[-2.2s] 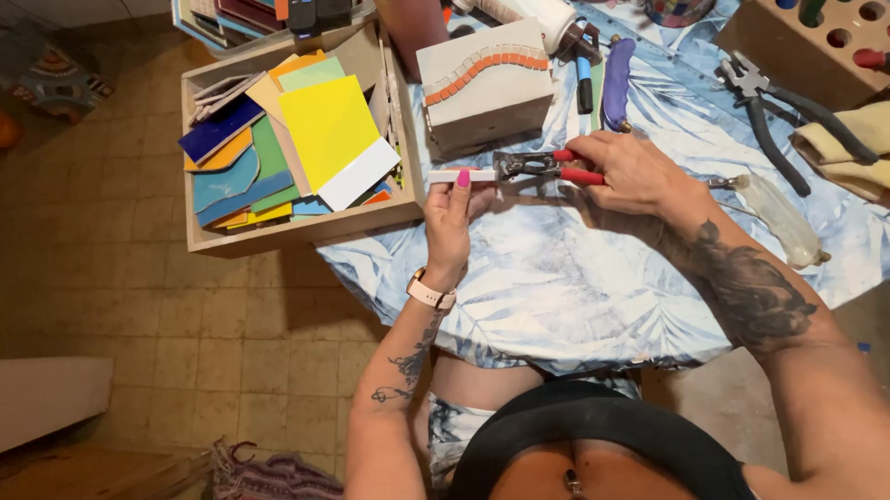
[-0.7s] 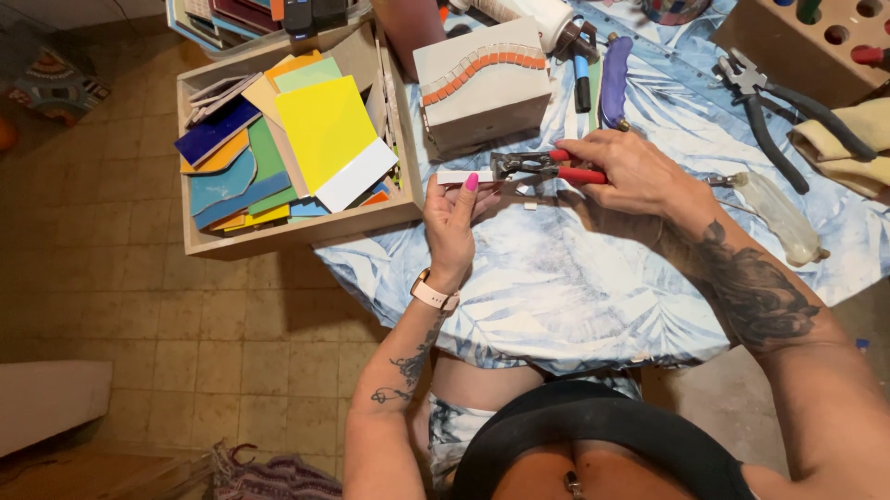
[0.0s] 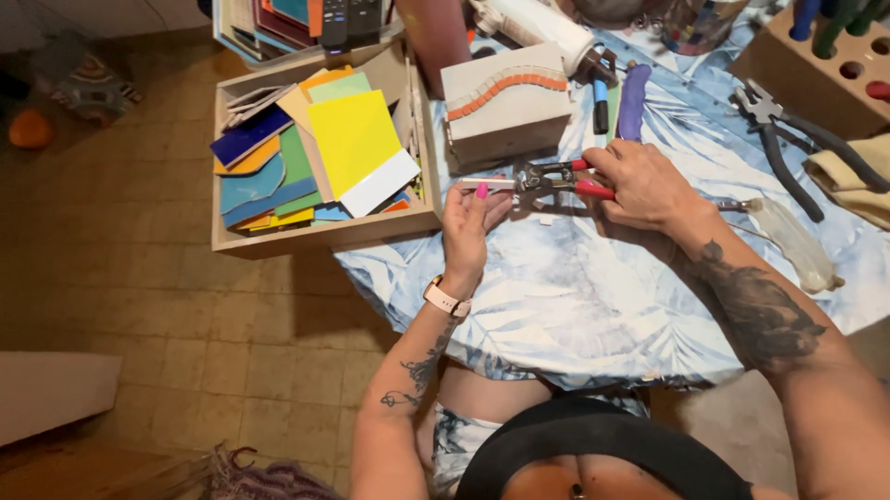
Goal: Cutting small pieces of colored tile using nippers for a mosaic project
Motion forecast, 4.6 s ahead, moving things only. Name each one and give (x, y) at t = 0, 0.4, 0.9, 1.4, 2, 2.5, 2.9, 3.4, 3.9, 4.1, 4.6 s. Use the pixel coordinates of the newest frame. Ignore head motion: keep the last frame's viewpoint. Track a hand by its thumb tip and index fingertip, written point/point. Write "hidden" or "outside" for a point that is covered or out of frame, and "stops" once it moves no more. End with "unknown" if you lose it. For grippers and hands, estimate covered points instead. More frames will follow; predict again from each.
right hand: (596, 189)/(586, 162) (595, 184)/(587, 158) (594, 193)/(582, 156) (594, 194)/(581, 159) (595, 198)/(579, 162) (603, 202)/(585, 160) (605, 202)/(585, 159) (606, 206)/(582, 161) (602, 207)/(580, 168) (600, 206)/(580, 167) (600, 182)/(593, 159)

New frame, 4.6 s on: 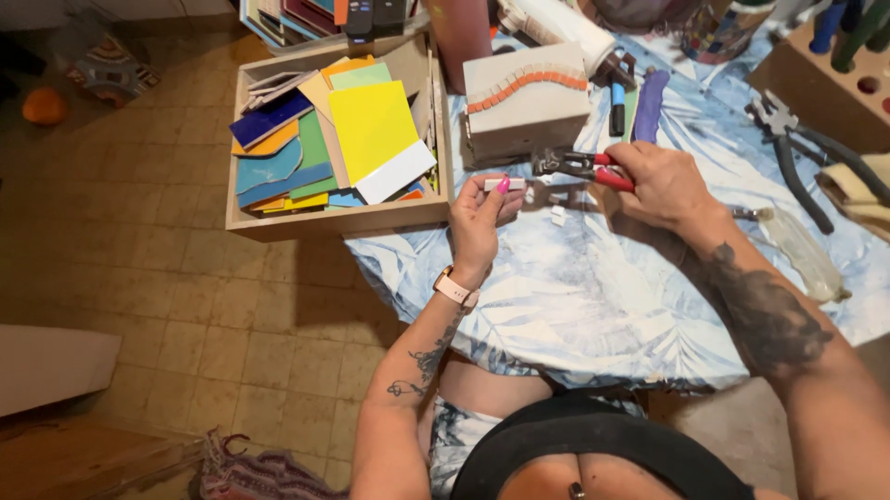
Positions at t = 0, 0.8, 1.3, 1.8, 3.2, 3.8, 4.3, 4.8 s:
red-handled tile nippers: (584, 165) (583, 176) (584, 180) (581, 181) (583, 169) (580, 178) stops
right hand: (612, 183)/(606, 160) (611, 199)/(601, 159) (613, 206)/(596, 164) (612, 206)/(595, 165) (609, 190)/(599, 157) (608, 202)/(592, 160) stops

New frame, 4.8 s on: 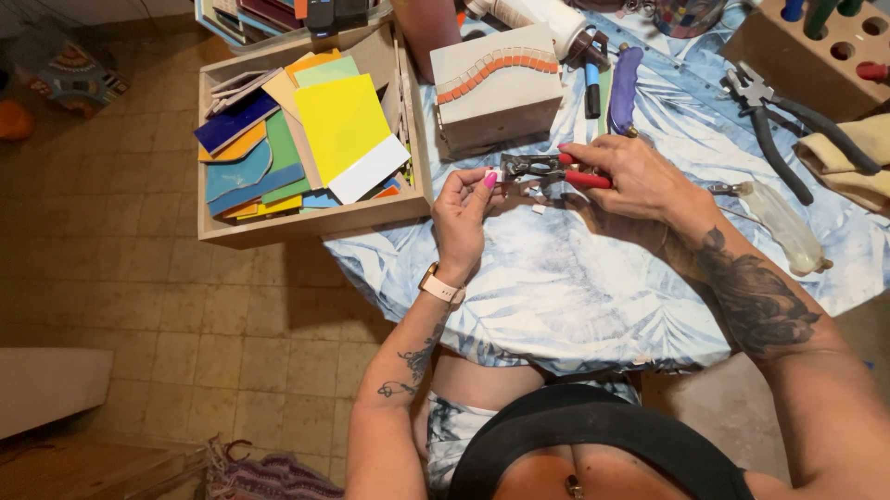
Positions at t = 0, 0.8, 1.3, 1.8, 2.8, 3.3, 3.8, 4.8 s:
red-handled tile nippers: (555, 168) (553, 167) (566, 145) (565, 144) (784, 89) (766, 120) (756, 126) (814, 144)
left hand: (488, 174)/(488, 168) (482, 176)/(485, 168) (484, 175)/(480, 160) (487, 178)/(487, 157) (563, 278)/(558, 214) (554, 193)/(589, 158) (569, 161)/(572, 167) (468, 229)/(457, 207)
right hand: (585, 188)/(566, 150) (583, 181)/(569, 154) (583, 160)/(579, 135) (582, 162)/(579, 133) (736, 132)/(725, 123) (746, 147)/(742, 146) (740, 161)/(736, 136) (773, 148)/(784, 145)

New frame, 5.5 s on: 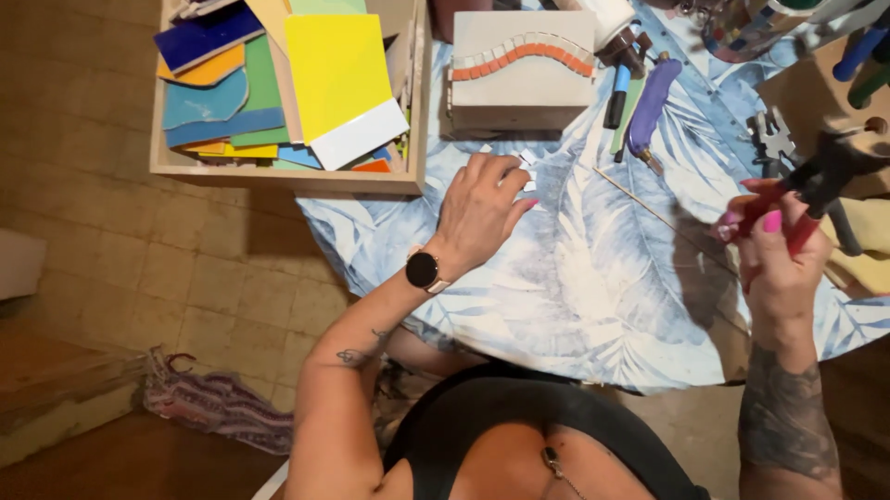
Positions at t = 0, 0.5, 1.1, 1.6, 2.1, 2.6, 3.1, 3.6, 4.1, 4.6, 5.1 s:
red-handled tile nippers: (807, 192) (702, 281) (660, 319) (676, 313) (630, 261) (587, 273) (571, 282) (603, 272) (667, 224) (612, 264) (626, 274)
small white tile square: hidden (556, 200) hidden hidden (544, 241) (531, 257) (501, 263) (544, 254) (621, 198) (560, 248) (581, 258)
left hand: (532, 201)/(523, 181) (566, 203)/(548, 195) (556, 272)/(548, 269) (573, 280)/(580, 272) (540, 249)/(544, 231) (523, 245)/(536, 231) (495, 254)/(508, 239) (537, 243)/(546, 224) (616, 191)/(603, 209) (554, 241)/(535, 257) (579, 249)/(571, 265)
right hand: (762, 212)/(745, 187) (703, 271)/(694, 240) (675, 307)/(666, 277) (692, 306)/(683, 269) (641, 290)/(640, 254) (604, 306)/(602, 260) (581, 317)/(583, 265) (614, 304)/(614, 261) (693, 258)/(685, 207) (643, 297)/(632, 254) (646, 315)/(645, 258)

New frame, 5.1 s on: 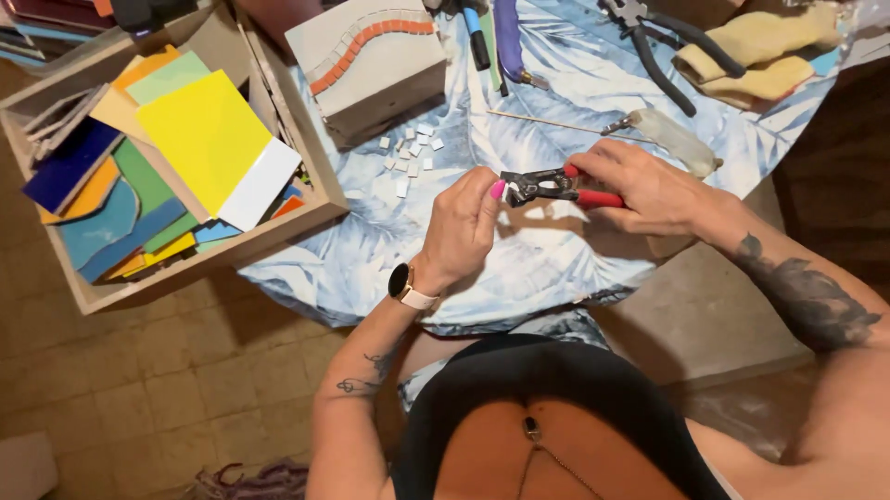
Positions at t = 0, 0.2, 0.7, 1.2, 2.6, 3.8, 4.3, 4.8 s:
red-handled tile nippers: (559, 186) (565, 186) (576, 201) (570, 208) (553, 167) (551, 192) (558, 193) (557, 196)
small white tile square: (505, 190) (511, 194) (523, 206) (512, 213) hidden (489, 204) stops
left hand: (498, 184)/(501, 202) (502, 188)/(506, 202) (519, 200)/(519, 218) (508, 208)/(504, 227) (470, 192)/(475, 214) (481, 197)/(479, 214) (489, 195)/(490, 211) (491, 194)/(490, 210)
right hand: (592, 212)/(567, 164) (598, 210)/(572, 165) (610, 226)/(582, 186) (593, 238)/(579, 193) (569, 187)/(551, 162) (586, 217)/(554, 177) (585, 215)/(569, 188) (584, 221)/(558, 180)

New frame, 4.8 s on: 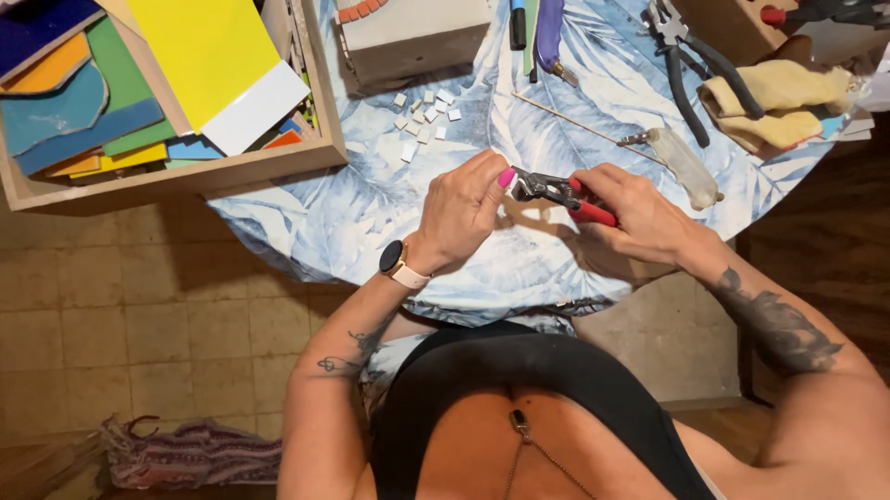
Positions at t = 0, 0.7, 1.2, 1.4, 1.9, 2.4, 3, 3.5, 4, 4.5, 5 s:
red-handled tile nippers: (565, 196) (562, 196) (564, 200) (565, 201) (562, 207) (566, 207) (566, 208) (567, 216) (569, 217) (569, 219) (554, 205)
small white tile square: (512, 183) (510, 182) (512, 186) (513, 191) (513, 198) (517, 200) (517, 200) (519, 206) (519, 209) (518, 213) (506, 191)
left hand: (511, 174)/(502, 191) (508, 172)/(498, 191) (506, 175)/(498, 195) (509, 182)/(502, 198) (511, 190)/(503, 203) (514, 191)/(507, 205) (515, 190)/(508, 205) (517, 196)/(513, 210) (514, 200)/(519, 209) (514, 205)/(509, 214) (501, 185)/(498, 203)
right hand: (586, 227)/(569, 180) (581, 226)/(568, 182) (582, 229)/(568, 194) (585, 229)/(569, 186) (584, 233)/(568, 193) (586, 235)/(570, 193) (588, 236)/(571, 195) (590, 240)/(572, 207) (594, 243)/(573, 203) (591, 245)/(568, 208) (573, 233)/(557, 195)

